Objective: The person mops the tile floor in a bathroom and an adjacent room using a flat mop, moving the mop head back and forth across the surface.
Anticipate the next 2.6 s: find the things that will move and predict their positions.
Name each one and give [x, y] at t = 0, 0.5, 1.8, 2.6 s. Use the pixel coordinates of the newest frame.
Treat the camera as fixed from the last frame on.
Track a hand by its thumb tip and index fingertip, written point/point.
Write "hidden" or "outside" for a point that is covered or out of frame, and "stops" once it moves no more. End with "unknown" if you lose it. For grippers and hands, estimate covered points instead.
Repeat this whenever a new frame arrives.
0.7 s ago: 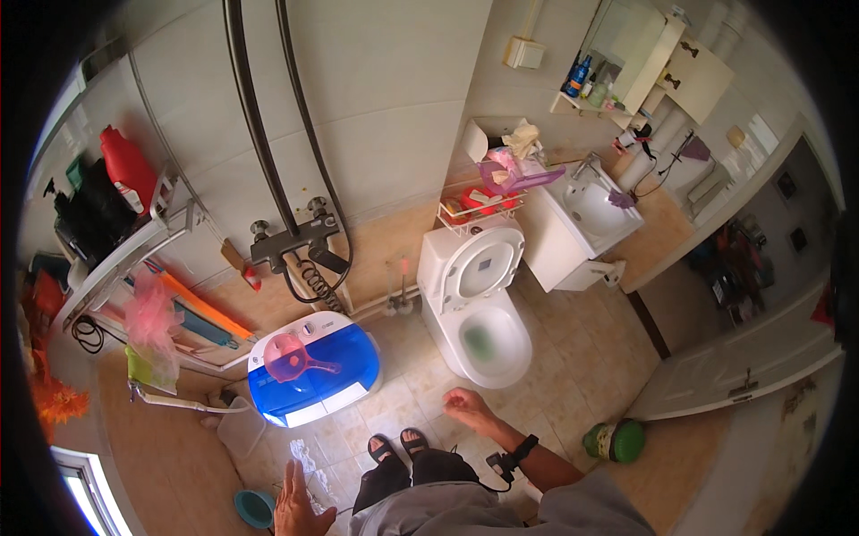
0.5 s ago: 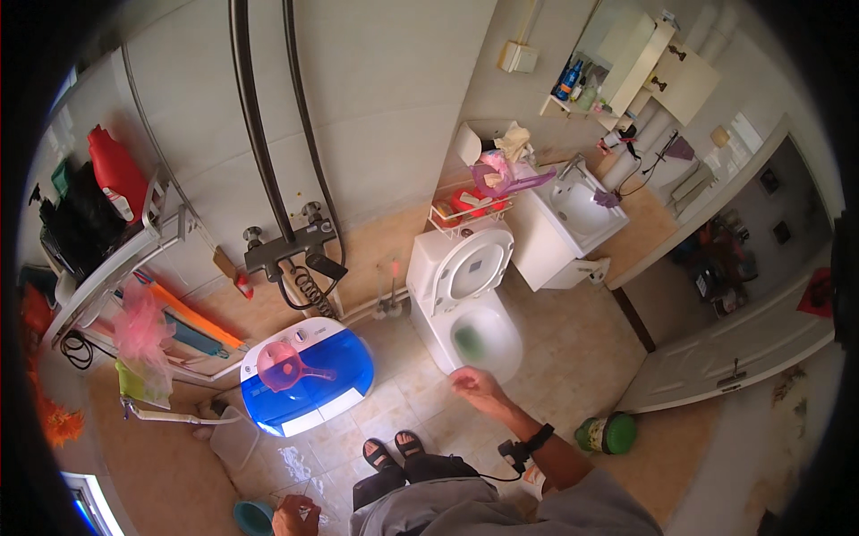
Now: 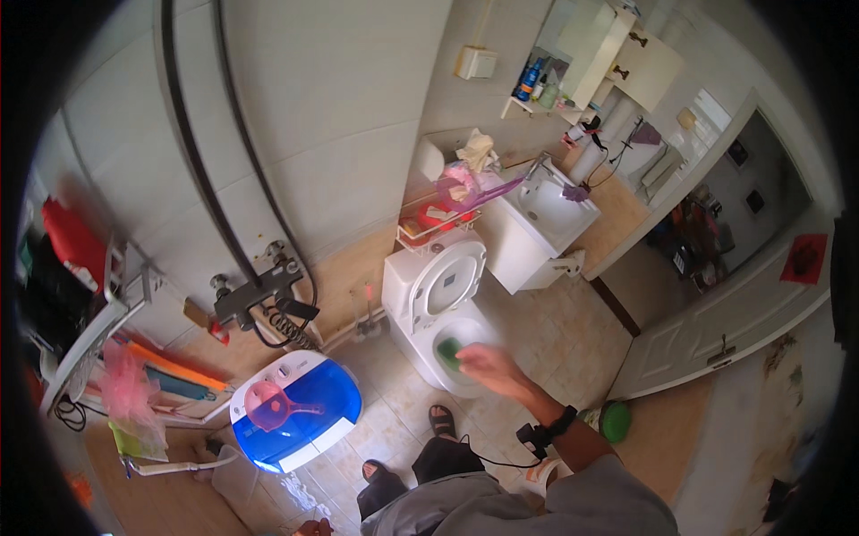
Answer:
left hand: [324, 526]/[321, 528] [404, 478]/[397, 488] [594, 360]/[584, 371] [605, 274]/[597, 281]
right hand: [465, 370]/[460, 359] [492, 372]/[487, 364] [623, 362]/[619, 363] [628, 294]/[625, 294]

